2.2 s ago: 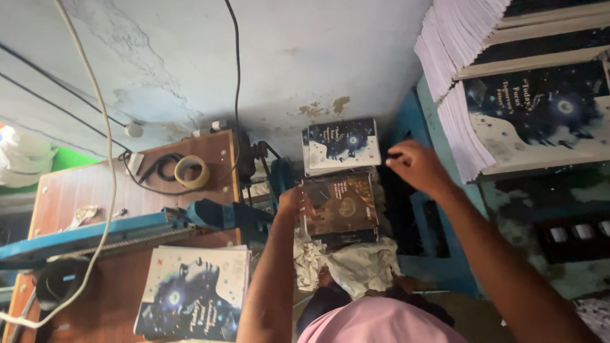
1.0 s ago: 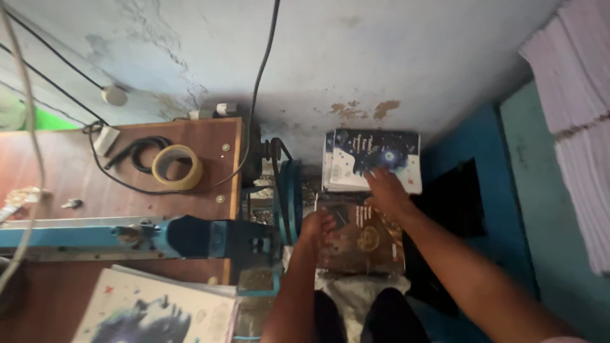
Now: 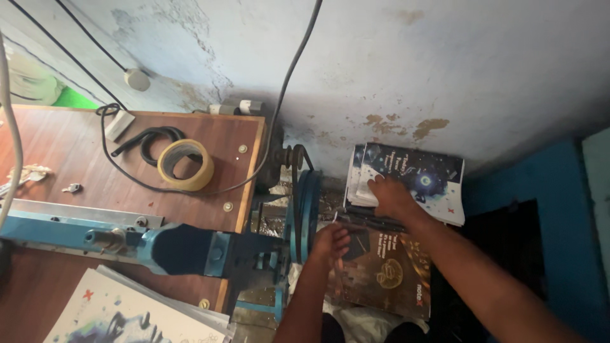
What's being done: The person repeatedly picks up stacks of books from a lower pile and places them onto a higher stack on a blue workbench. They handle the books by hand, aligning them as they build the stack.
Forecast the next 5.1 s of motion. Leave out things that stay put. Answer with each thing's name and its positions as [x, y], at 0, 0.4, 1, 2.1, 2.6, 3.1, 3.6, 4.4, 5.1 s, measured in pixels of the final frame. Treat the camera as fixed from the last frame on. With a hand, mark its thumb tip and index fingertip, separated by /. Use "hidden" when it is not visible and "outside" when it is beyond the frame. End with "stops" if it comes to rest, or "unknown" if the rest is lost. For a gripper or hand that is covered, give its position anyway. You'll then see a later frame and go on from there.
bundle of notebooks with blue-and-white face covers: [412, 183] [415, 185] [430, 190] [435, 289] outside hidden hidden hidden hidden
left hand: [335, 225]/[340, 225] [357, 187]/[364, 187] [400, 212]/[399, 209] [353, 313]/[357, 322] outside/[476, 333] unknown
right hand: [379, 212]/[372, 187] [382, 212]/[375, 187] [438, 234]/[444, 226] [466, 314]/[472, 282] outside unknown

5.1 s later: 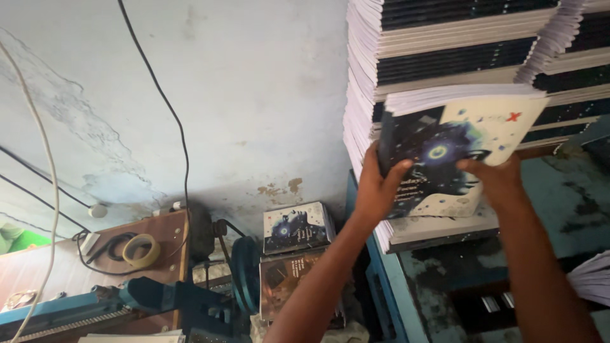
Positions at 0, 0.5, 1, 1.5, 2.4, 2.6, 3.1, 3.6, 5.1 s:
bundle of notebooks with blue-and-white face covers: [451, 151] [497, 138] [492, 153] [505, 143] [457, 162] [451, 170] [417, 148] [467, 120] [465, 183]
left hand: [408, 160]/[385, 137] [444, 153]/[450, 127] [447, 165]/[448, 114] [460, 188]/[427, 160] [428, 190]/[417, 155] [411, 193]/[415, 154] [413, 183]/[414, 148] [399, 179]/[361, 133] [393, 172]/[396, 175]
right hand: [460, 162]/[474, 134] [525, 158]/[497, 141] [525, 170]/[498, 151] [508, 177]/[486, 159] [475, 186]/[501, 125] [445, 199]/[432, 113] [430, 190]/[449, 131] [493, 159]/[514, 128] [477, 191]/[470, 189]

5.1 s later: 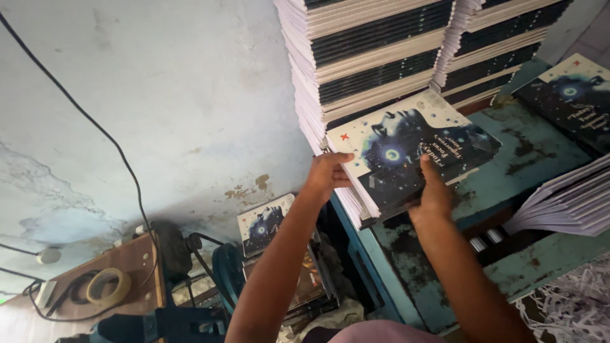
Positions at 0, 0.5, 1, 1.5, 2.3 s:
left hand: [349, 155]/[353, 158] [344, 157]/[348, 160] [344, 156]/[346, 158] [324, 163]/[331, 166] [364, 215]/[349, 188]
right hand: [425, 157]/[420, 157] [411, 166]/[410, 168] [417, 175]/[420, 206] [413, 182]/[409, 203] [387, 205]/[398, 202]

